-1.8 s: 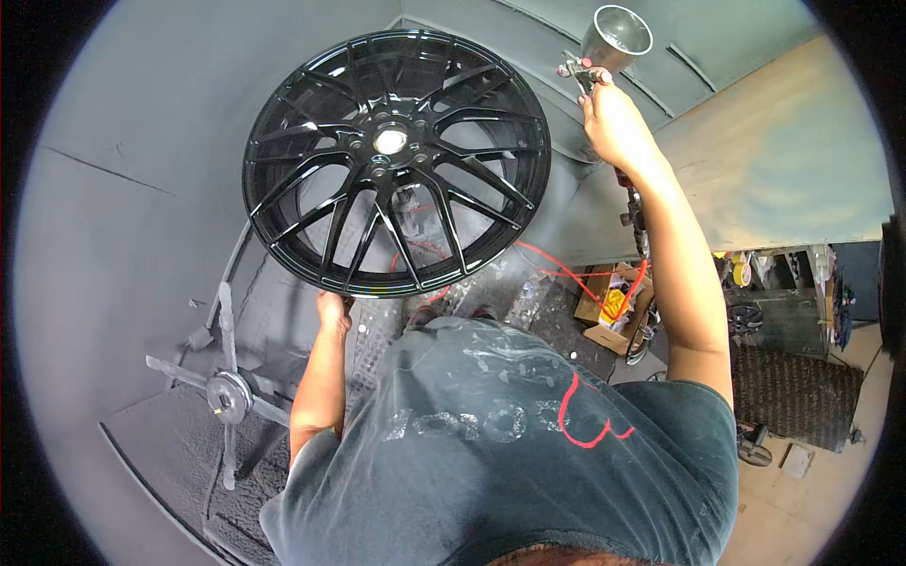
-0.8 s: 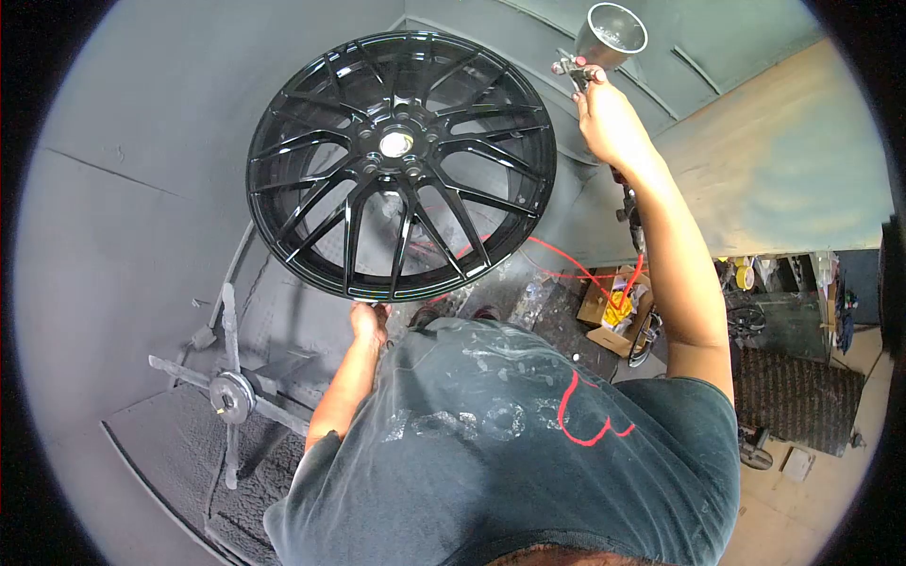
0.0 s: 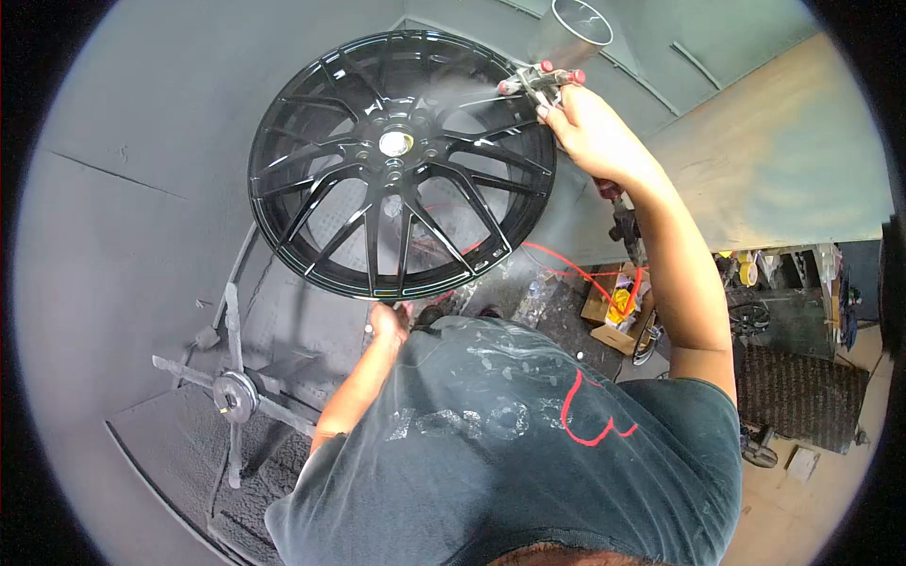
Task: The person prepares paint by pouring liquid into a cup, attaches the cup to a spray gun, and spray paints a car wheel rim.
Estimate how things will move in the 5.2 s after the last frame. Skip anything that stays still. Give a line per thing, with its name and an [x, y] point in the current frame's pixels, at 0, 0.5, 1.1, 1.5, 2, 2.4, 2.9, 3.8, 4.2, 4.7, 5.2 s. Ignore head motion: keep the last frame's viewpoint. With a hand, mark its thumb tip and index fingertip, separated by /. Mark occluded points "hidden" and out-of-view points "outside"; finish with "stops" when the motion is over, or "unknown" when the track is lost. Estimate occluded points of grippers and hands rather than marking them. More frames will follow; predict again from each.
spray gun with metal cup: [539, 81] [572, 70] [548, 82] [579, 67] [540, 82] [569, 69] [542, 84] [540, 76] [537, 76] [553, 75] [539, 80]
left hand: [381, 296]/[392, 290] [362, 287]/[370, 286] [384, 293]/[390, 286] [368, 289]/[373, 287] [349, 284]/[356, 279] [380, 293]/[389, 290] [350, 284]/[356, 283] [365, 291]/[372, 289] [335, 277]/[343, 278] [391, 301]/[397, 301] [376, 296]/[380, 290]
right hand: [545, 111]/[560, 121] [575, 95]/[581, 81] [550, 111]/[558, 110] [579, 91]/[588, 77] [543, 118]/[551, 129] [571, 93]/[579, 81] [549, 112]/[561, 110] [543, 100]/[557, 100] [537, 105]/[548, 117] [561, 102]/[568, 93] [543, 108]/[557, 110]

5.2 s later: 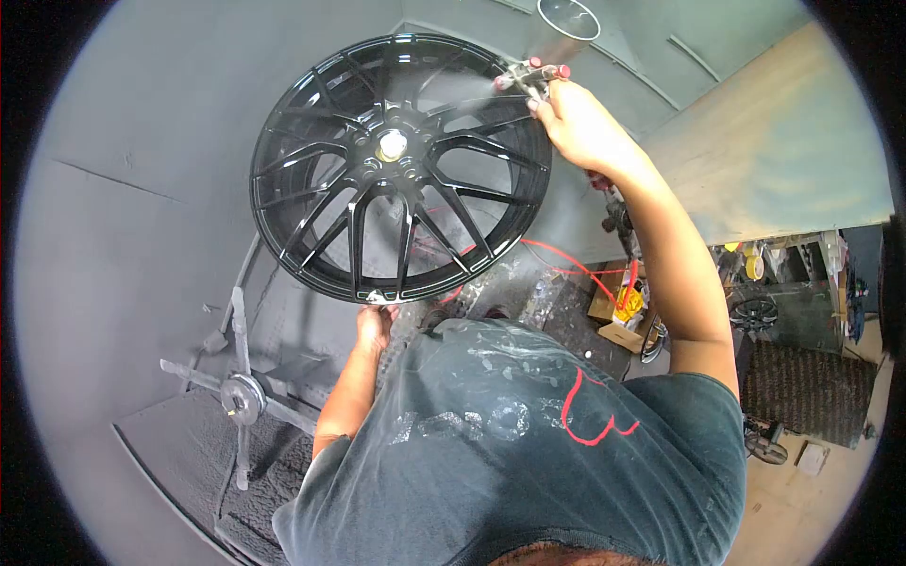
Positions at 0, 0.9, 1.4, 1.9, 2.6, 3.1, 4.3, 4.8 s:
spray gun with metal cup: [531, 76] [513, 83] [540, 59] [522, 81] [621, 170] [610, 232] [450, 236] [477, 240]
left hand: [381, 297]/[384, 291] [377, 296]/[385, 291] [378, 293]/[383, 287] [343, 275]/[350, 275] [386, 294]/[402, 294] [321, 271]/[328, 266] [375, 291]/[378, 288] [407, 294]/[412, 292]
right hand: [535, 104]/[550, 106] [521, 115]/[534, 123] [544, 81]/[553, 65] [528, 117]/[536, 119] [615, 194]/[613, 184] [613, 260]/[601, 254] [477, 269]/[467, 256] [514, 274]/[486, 243]

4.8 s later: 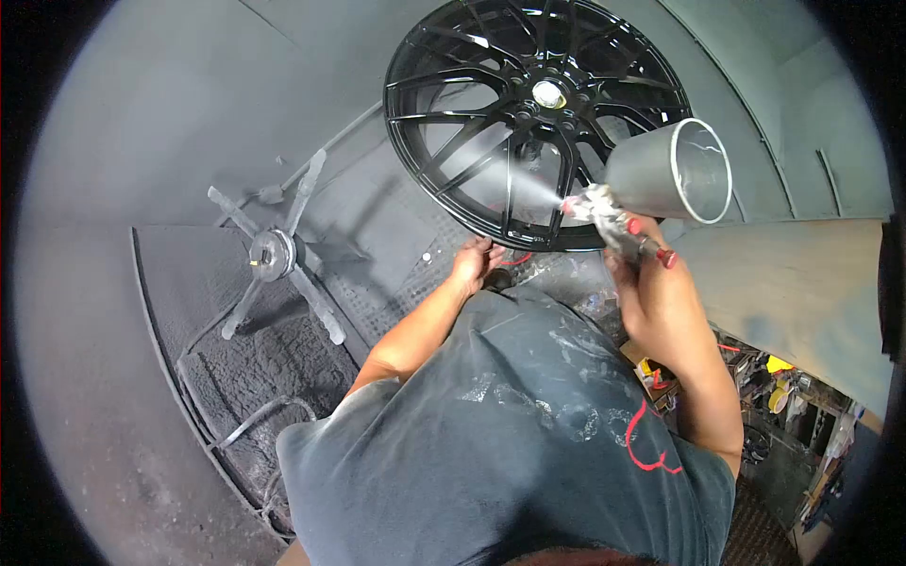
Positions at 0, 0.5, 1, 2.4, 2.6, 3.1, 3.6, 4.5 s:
spray gun with metal cup: [609, 215] [619, 190] [551, 213] [605, 165] [603, 148] [535, 200] [607, 141] [604, 149]
left hand: [484, 236]/[490, 236] [456, 218]/[459, 218] [477, 229]/[479, 229] [475, 235]/[481, 232] [453, 216]/[460, 215] [479, 233]/[482, 230] [451, 216]/[454, 216] [472, 234]/[474, 230]
right hand: [624, 265]/[615, 223] [625, 232]/[615, 196] [567, 256]/[558, 223] [615, 207]/[605, 170] [617, 188]/[603, 151] [552, 240]/[538, 217] [614, 178]/[611, 154] [611, 189]/[600, 156]

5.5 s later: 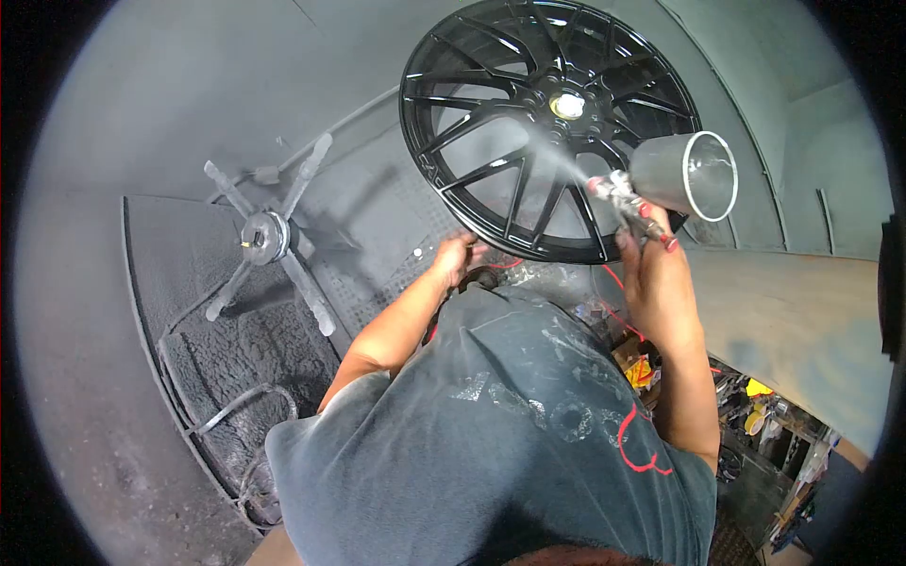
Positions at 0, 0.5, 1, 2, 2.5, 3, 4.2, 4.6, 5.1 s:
spray gun with metal cup: [627, 198] [586, 229] [619, 213] [632, 219] [604, 237] [626, 224] [734, 244] [725, 279] [718, 219]
left hand: [473, 233]/[482, 232] [467, 227]/[475, 228] [484, 238]/[491, 241] [482, 244]/[490, 247] [470, 231]/[473, 223] [481, 242]/[485, 240] [432, 187]/[438, 184] [463, 225]/[468, 223] [526, 306]/[526, 295]
right hand: [622, 241]/[616, 206] [597, 271]/[594, 240] [621, 257]/[623, 225] [629, 262]/[631, 227] [609, 281]/[608, 252] [625, 269]/[626, 240] [718, 270]/[721, 259] [714, 303]/[715, 295] [710, 261]/[707, 256]

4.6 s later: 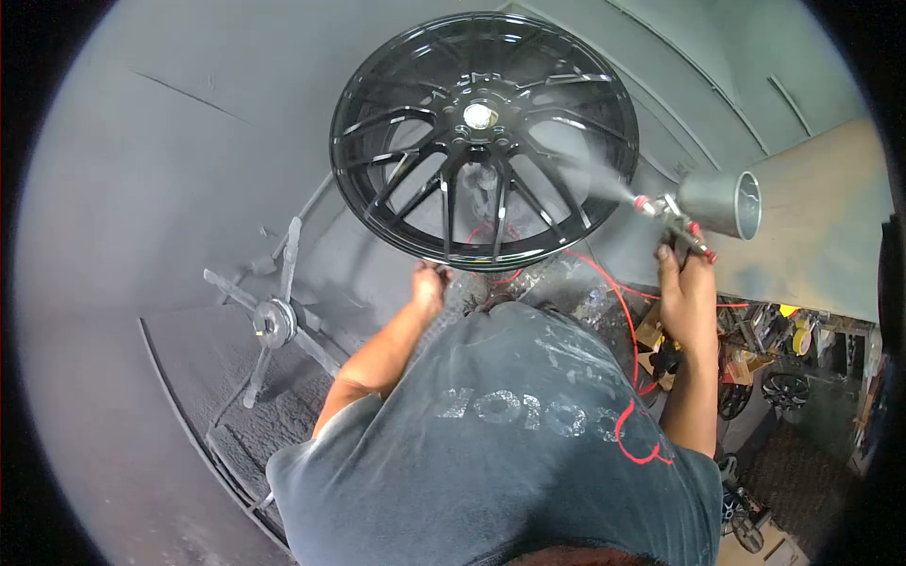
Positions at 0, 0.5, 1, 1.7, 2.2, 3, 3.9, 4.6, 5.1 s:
glossy black wheel rim: [480, 119] [479, 117] [488, 118] [494, 119] [484, 119] [487, 116] [496, 120] stops
spray gun with metal cup: [672, 216] [619, 161] [536, 113] [535, 109] [724, 160] [517, 256] [472, 11] outside outside
left hand: [436, 258]/[440, 254] [517, 313]/[517, 302] [466, 305]/[460, 308] [425, 275]/[431, 281] [418, 240]/[424, 240] [498, 284]/[505, 277] [469, 255]/[481, 255] [393, 216]/[399, 214] [421, 244]/[423, 237]
right hand: [667, 247]/[670, 238] [625, 208]/[627, 204] [548, 148]/[559, 129] [541, 151]/[556, 153] [719, 187]/[729, 193] [539, 291]/[531, 267] [480, 38]/[495, 30] [489, 5]/[507, 14] outside/[533, 2]

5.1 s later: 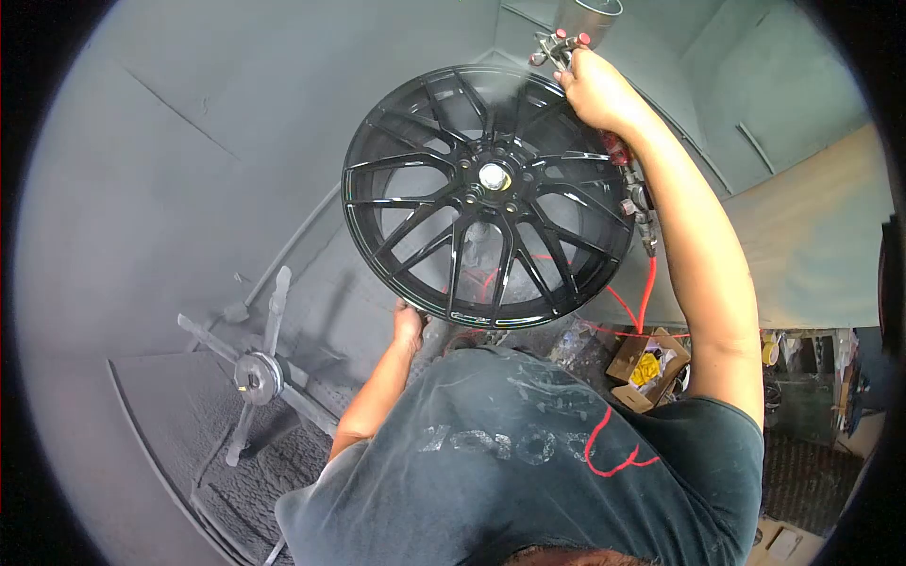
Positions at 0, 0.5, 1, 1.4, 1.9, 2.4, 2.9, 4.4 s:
spray gun with metal cup: [559, 48] [548, 46] [590, 63] [530, 31] [544, 48] [582, 64] [513, 27] [518, 36]
left hand: [418, 299]/[420, 292] [451, 319]/[456, 317] [401, 293]/[406, 292] [432, 309]/[439, 310] [439, 322]/[442, 319] [427, 306]/[432, 307] [478, 340]/[480, 337] [470, 329]/[474, 328]
right hand: [558, 74]/[574, 78] [550, 74]/[563, 69] [596, 91]/[602, 69] [527, 63]/[537, 78] [542, 67]/[557, 62] [587, 94]/[591, 73] [512, 53]/[532, 54] [526, 67]/[538, 54]

